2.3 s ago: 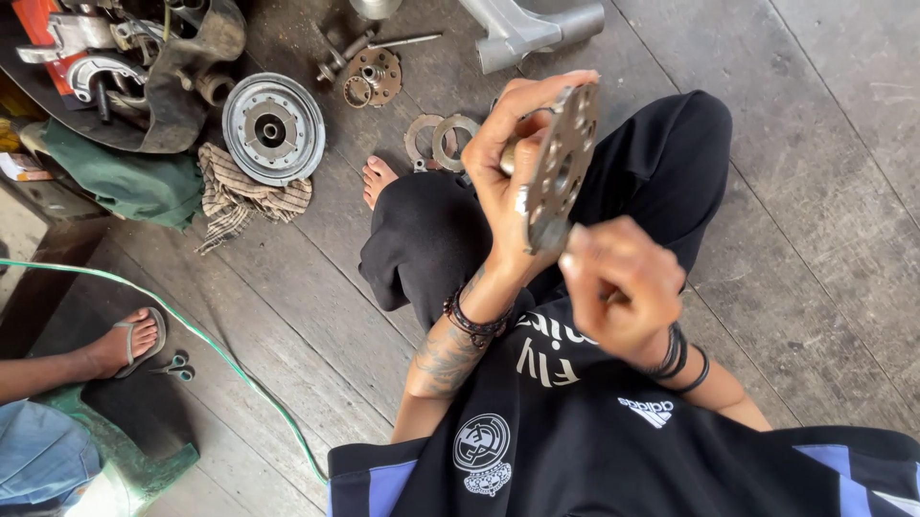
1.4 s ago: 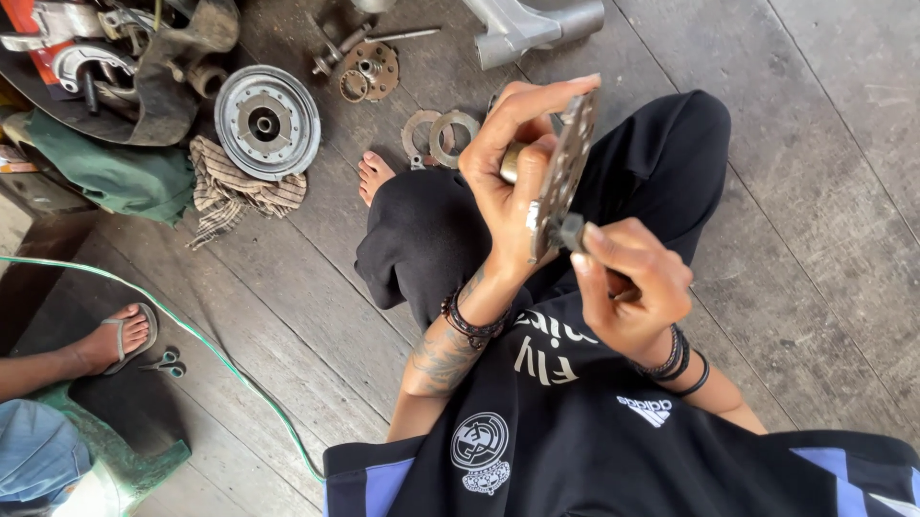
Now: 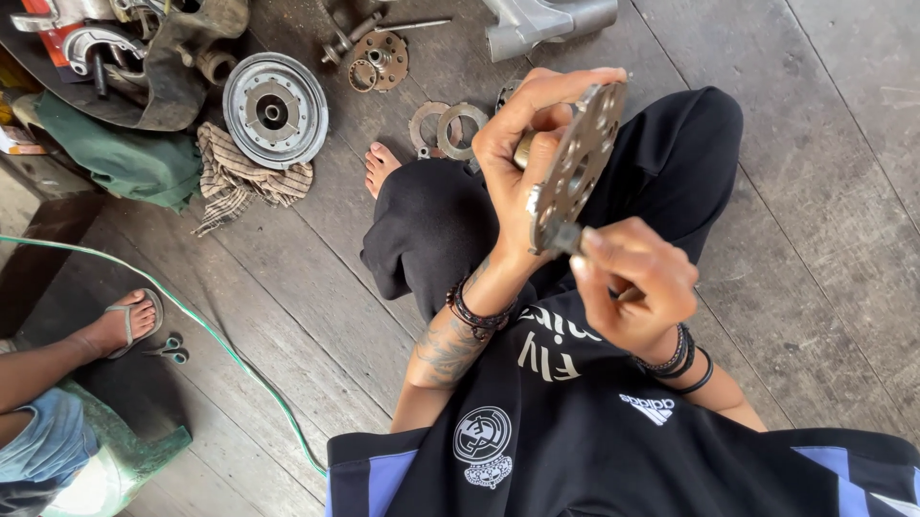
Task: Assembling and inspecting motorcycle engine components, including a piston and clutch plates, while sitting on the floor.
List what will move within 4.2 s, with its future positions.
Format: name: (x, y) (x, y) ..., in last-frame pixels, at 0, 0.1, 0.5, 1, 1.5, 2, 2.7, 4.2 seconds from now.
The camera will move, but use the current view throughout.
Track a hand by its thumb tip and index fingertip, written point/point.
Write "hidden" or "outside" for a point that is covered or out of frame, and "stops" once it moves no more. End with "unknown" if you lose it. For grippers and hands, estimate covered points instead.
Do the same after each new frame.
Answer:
perforated metal clutch plate with hub: (576, 169) (573, 170) (581, 170) (578, 171) (585, 192) (541, 220) (547, 227) (573, 262)
small dark wire brush: (571, 240) (566, 253) (571, 255) (579, 232) (610, 213) (540, 253) (554, 250) (584, 303)
left hand: (569, 138)/(603, 85) (566, 134)/(600, 85) (572, 137)/(608, 86) (566, 147)/(601, 89) (573, 169)/(615, 106) (550, 181)/(573, 144) (524, 182)/(568, 150) (557, 233)/(610, 207)
right hand: (582, 250)/(590, 238) (575, 259)/(584, 251) (581, 251)/(597, 248) (591, 237)/(604, 231) (606, 227)/(622, 219) (557, 260)/(553, 244) (567, 258)/(563, 243) (580, 300)/(583, 287)

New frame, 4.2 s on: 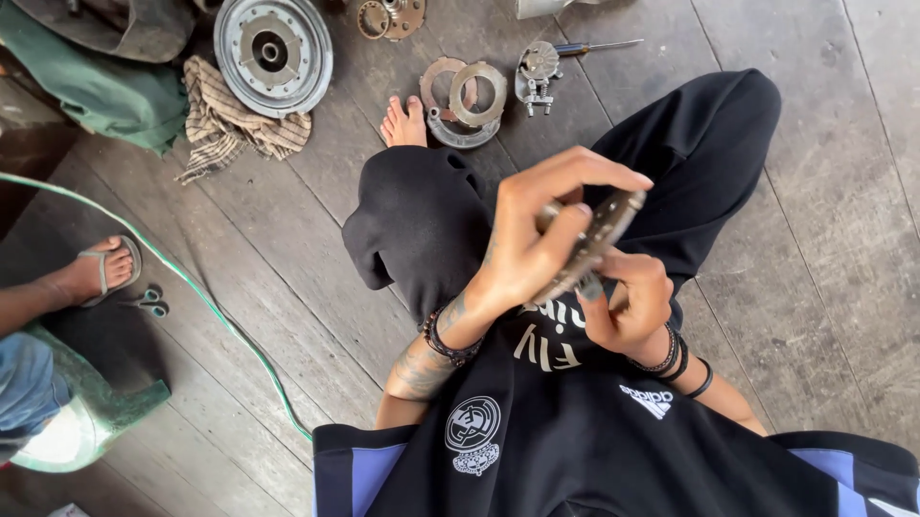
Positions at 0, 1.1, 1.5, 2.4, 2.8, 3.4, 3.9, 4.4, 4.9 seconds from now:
perforated metal clutch plate with hub: (592, 244) (552, 204) (563, 204) (566, 213) (565, 210) (558, 208) (554, 210) (564, 208) (554, 205)
small dark wire brush: (591, 284) (557, 250) (598, 209) (606, 173) (603, 170) (598, 177) (575, 227) (594, 198) (591, 189)
left hand: (578, 211)/(642, 188) (530, 160)/(584, 121) (569, 164)/(596, 123) (565, 176)/(594, 144) (562, 177)/(592, 146) (554, 171)/(589, 142) (556, 168)/(589, 138) (559, 169)/(592, 136) (554, 167)/(583, 133)
right hand: (588, 282)/(591, 268) (567, 268)/(551, 213) (608, 234)/(627, 169) (607, 208)/(629, 163) (604, 205)/(624, 159) (598, 208)/(620, 163) (586, 240)/(597, 202) (596, 220)/(614, 182) (594, 227)/(604, 188)

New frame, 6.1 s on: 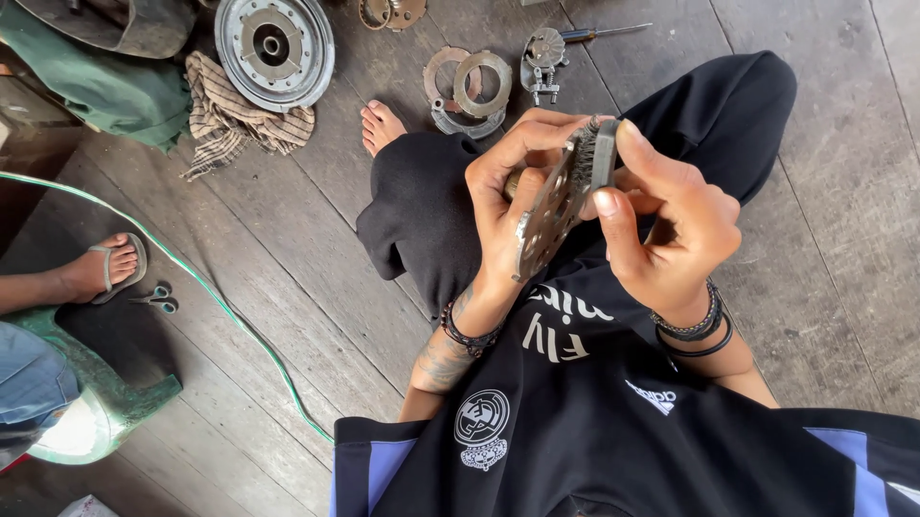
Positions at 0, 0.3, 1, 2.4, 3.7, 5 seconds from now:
small dark wire brush: (601, 158) (581, 201) (594, 164) (576, 222) (557, 249) (551, 255)
left hand: (557, 162)/(587, 136) (543, 163)/(579, 133) (553, 162)/(585, 128) (543, 174)/(572, 133) (541, 162)/(572, 130) (536, 162)/(564, 129)
right hand: (600, 190)/(625, 147) (587, 226)/(603, 182) (592, 198)/(618, 154) (582, 238)/(597, 204) (566, 266)/(575, 234) (561, 269)/(565, 242)

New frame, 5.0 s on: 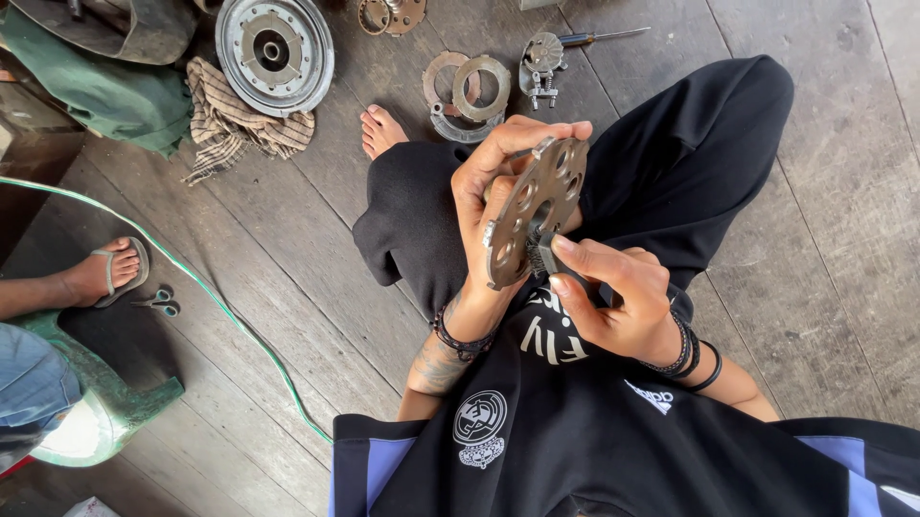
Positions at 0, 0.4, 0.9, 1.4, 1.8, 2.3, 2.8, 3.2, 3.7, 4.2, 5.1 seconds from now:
small dark wire brush: (546, 258) (542, 268) (537, 271) (535, 280) (532, 284) (539, 258) (536, 278) (553, 247) (539, 272) (557, 233) (552, 236)
left hand: (529, 167)/(555, 136) (536, 178)/(558, 140) (545, 177)/(563, 143) (540, 175)/(561, 142) (532, 174)/(555, 142) (524, 175)/(551, 136) (531, 167)/(550, 137) (534, 170)/(555, 138) (530, 170)/(549, 139) (534, 173)/(555, 139) (526, 168)/(552, 137)
right hand: (557, 272)/(560, 245) (553, 278)/(561, 256) (544, 278)/(551, 256) (546, 287)/(549, 263) (541, 293)/(541, 271) (549, 276)/(555, 242) (547, 290)/(549, 259) (561, 267)/(569, 233) (551, 287)/(555, 258) (567, 252)/(578, 218) (562, 256)/(568, 219)

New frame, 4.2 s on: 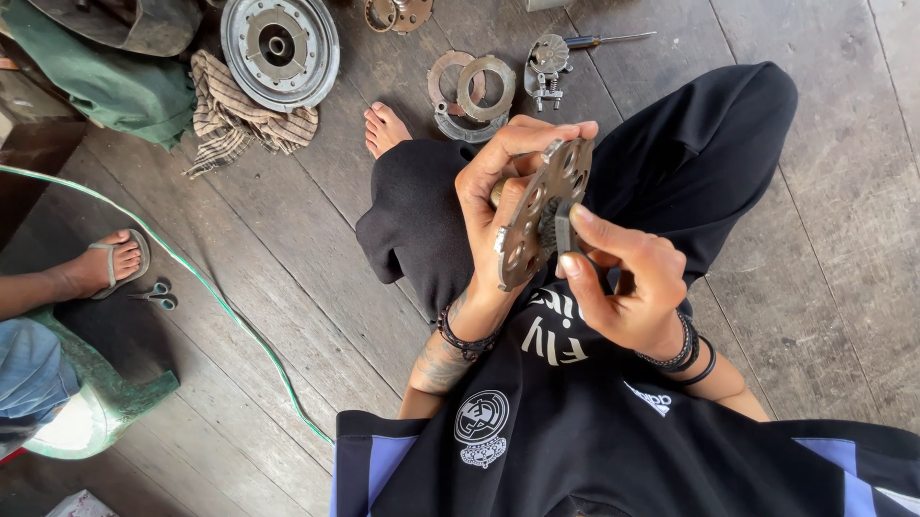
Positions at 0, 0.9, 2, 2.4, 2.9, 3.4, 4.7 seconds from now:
small dark wire brush: (562, 233) (557, 236) (546, 259) (549, 252) (547, 258) (548, 260) (544, 268)
right hand: (571, 252)/(583, 218) (566, 256)/(573, 219) (558, 278)/(564, 243) (560, 271)/(568, 235) (560, 276)/(567, 240) (559, 278)/(567, 242) (556, 284)/(561, 253)

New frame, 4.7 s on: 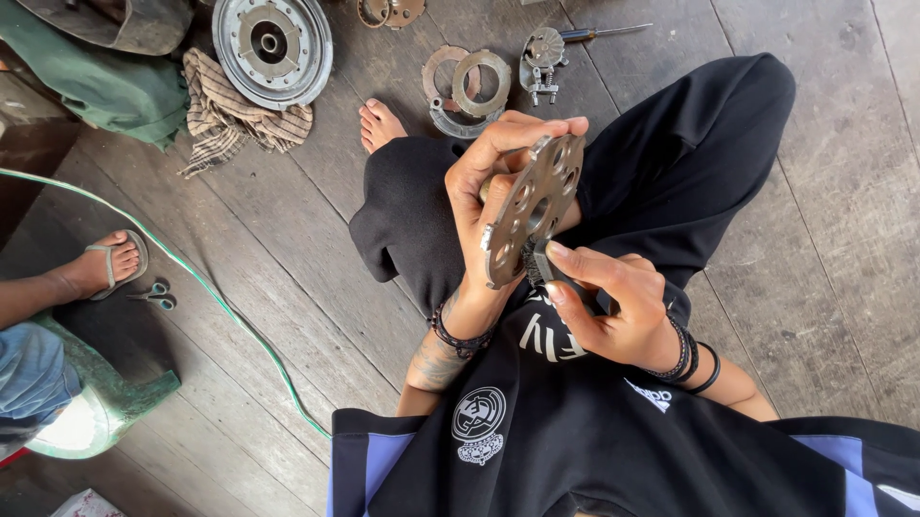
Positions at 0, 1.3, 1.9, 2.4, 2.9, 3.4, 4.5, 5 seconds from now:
small dark wire brush: (542, 266) (537, 274) (539, 263) (533, 284) (545, 251) (556, 236) (579, 209) (578, 213)
right hand: (554, 282)/(559, 250) (548, 288)/(553, 259) (548, 278)/(552, 248) (544, 294)/(550, 269) (553, 268)/(563, 234) (564, 254)/(582, 220) (582, 232)/(604, 190) (582, 237)/(601, 195)

